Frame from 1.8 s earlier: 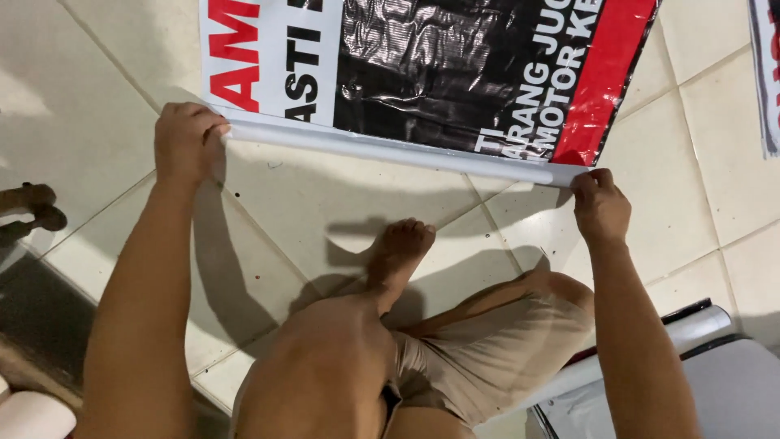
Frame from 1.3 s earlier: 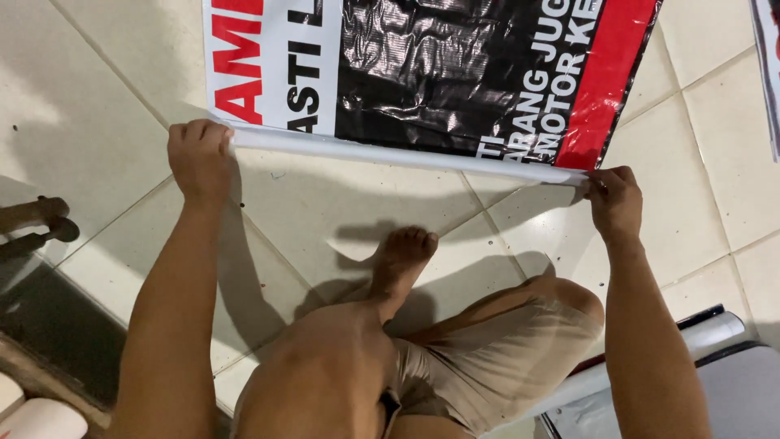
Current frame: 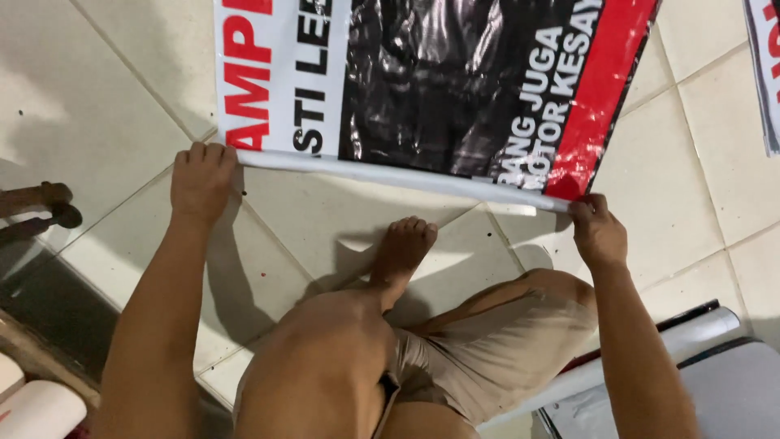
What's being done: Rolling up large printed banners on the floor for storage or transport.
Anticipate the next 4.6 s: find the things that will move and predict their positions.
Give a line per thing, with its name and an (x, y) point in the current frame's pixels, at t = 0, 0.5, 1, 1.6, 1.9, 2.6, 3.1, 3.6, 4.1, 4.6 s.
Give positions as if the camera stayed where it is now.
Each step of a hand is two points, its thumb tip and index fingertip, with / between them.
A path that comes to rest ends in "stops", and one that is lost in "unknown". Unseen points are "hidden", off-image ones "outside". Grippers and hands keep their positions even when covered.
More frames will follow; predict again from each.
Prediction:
black, red and white Champion spark plug banner: (420, 107) (421, 107) (417, 105) (430, 99) (430, 97) (426, 92) (432, 83) (474, 20) (467, 24) outside
left hand: (229, 166)/(228, 159) (234, 171)/(231, 155) (225, 145)/(230, 136) (236, 148)/(228, 141) (231, 132)/(227, 127) (221, 140)/(223, 130) (223, 137)/(221, 127) (143, 38)/(151, 21) (151, 4)/(141, 34) outside
right hand: (575, 215)/(574, 213) (575, 221)/(583, 207) (587, 200)/(593, 189) (590, 205)/(589, 193) (579, 206)/(588, 194) (588, 204)/(583, 192) (585, 201)/(587, 180) (779, 155)/(766, 140) outside/(735, 186) (757, 167)/(696, 180)

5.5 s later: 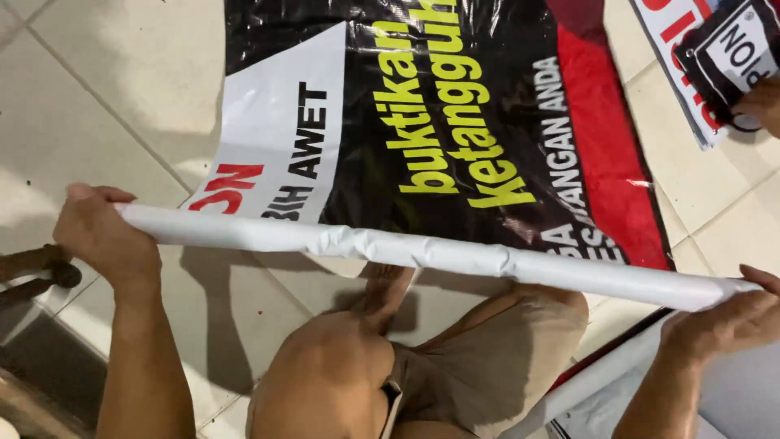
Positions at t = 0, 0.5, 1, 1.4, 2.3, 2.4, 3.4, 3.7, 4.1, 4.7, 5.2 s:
black, red and white Champion spark plug banner: (427, 165) (416, 155) (424, 143) (422, 137) (442, 171) (434, 184) (435, 299) (434, 303) (441, 291) (441, 288) (441, 296)
left hand: (71, 183)/(129, 194) (101, 185)/(140, 199) (92, 162)/(134, 186) (127, 165)/(155, 178) (130, 194)/(165, 205) (123, 185)/(161, 212) (94, 335)/(135, 336) (102, 326)/(140, 332) (138, 286)/(168, 318) (126, 301)/(156, 307) (128, 286)/(164, 310)
right hand: (762, 287)/(730, 273) (716, 244)/(669, 260) (749, 277)/(709, 262) (757, 257)/(693, 255) (745, 277)/(706, 289) (760, 316)/(711, 315) outside/(729, 431) outside/(738, 435) outside outside outside

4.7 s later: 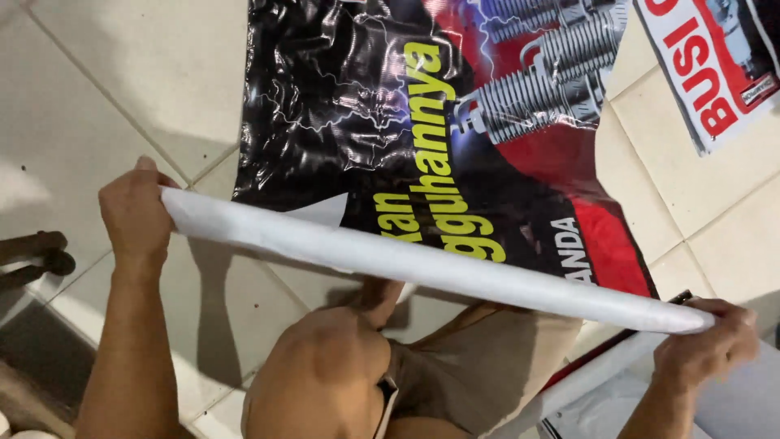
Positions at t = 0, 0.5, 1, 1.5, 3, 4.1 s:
black, red and white Champion spark plug banner: (427, 171) (427, 175) (412, 168) (422, 170) (426, 177) (436, 193)
left hand: (144, 184)/(171, 196) (145, 168)/(178, 197) (138, 198)/(153, 202) (136, 179)/(167, 186) (152, 182)/(183, 203) (157, 194)/(176, 206)
right hand: (723, 305)/(689, 303) (707, 310)/(677, 310) (693, 282)/(670, 285) (711, 281)/(672, 289) (694, 294)/(668, 301) (721, 316)/(687, 318)

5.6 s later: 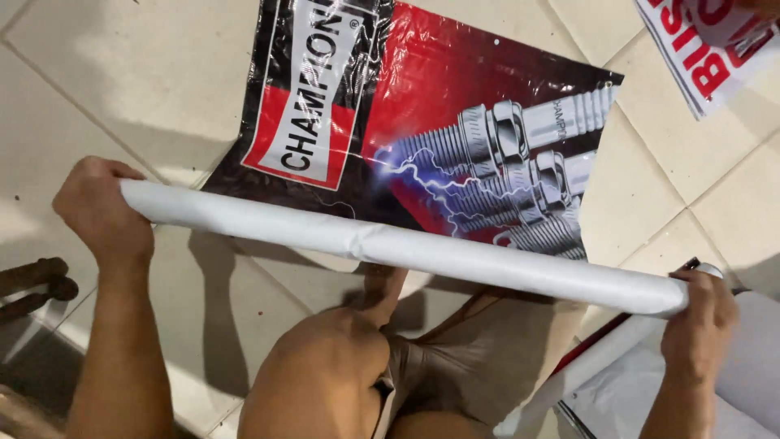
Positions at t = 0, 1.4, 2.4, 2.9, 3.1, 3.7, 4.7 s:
black, red and white Champion spark plug banner: (414, 177) (439, 212) (434, 220) (432, 231) (446, 234) (450, 238) (431, 251)
left hand: (125, 172)/(151, 177) (166, 150)/(194, 160) (162, 153)/(183, 166) (178, 149)/(199, 158) (177, 159)/(194, 174) (181, 153)/(196, 161) (165, 163)/(176, 168)
right hand: (705, 286)/(681, 289) (684, 353)/(686, 326) (701, 328)/(691, 313) (710, 318)/(689, 317) (751, 336)/(707, 327) (723, 314)/(692, 315) (710, 304)/(686, 304)

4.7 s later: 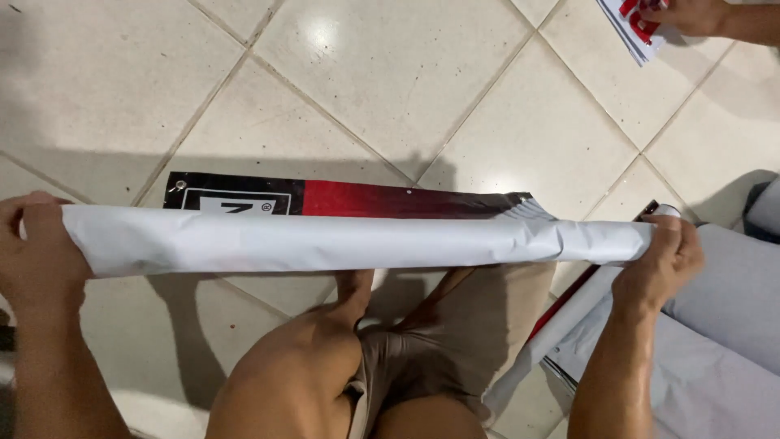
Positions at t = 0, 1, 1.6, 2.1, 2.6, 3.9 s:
black, red and white Champion spark plug banner: (360, 237) (350, 227) (367, 234) (362, 231) (336, 232) (348, 230)
left hand: (34, 208)/(54, 209) (34, 233)/(35, 206) (4, 202)/(28, 218) (41, 211)/(69, 224) (59, 241)/(49, 205) (39, 200)/(73, 203)
right hand: (666, 225)/(643, 229) (656, 207)/(634, 213) (673, 218)/(662, 215) (677, 209)/(644, 213) (645, 218)/(631, 206) (636, 221)/(618, 224)

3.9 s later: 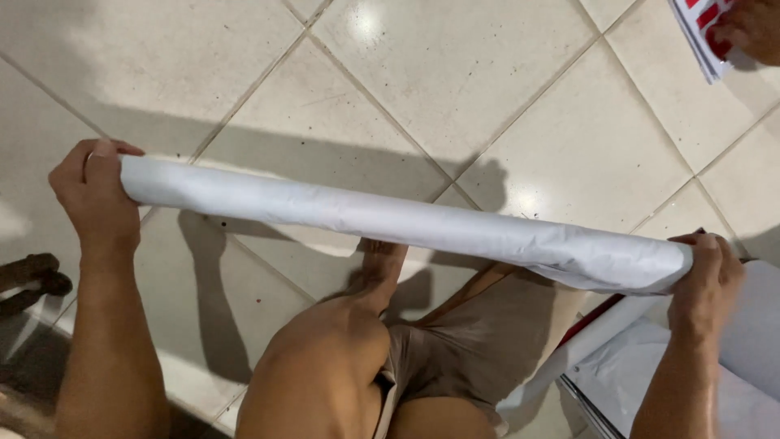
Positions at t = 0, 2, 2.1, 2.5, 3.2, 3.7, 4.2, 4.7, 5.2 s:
black, red and white Champion spark plug banner: (402, 222) outside outside (691, 145) (713, 224) (649, 276) (664, 325) (638, 321) (579, 316)
left hand: (118, 156)/(146, 163) (684, 307)/(676, 207) outside outside/(750, 76) (619, 139)/(602, 131) (547, 154)/(535, 150) (545, 171)/(534, 167) (514, 174)/(503, 169) (508, 162)/(493, 159)

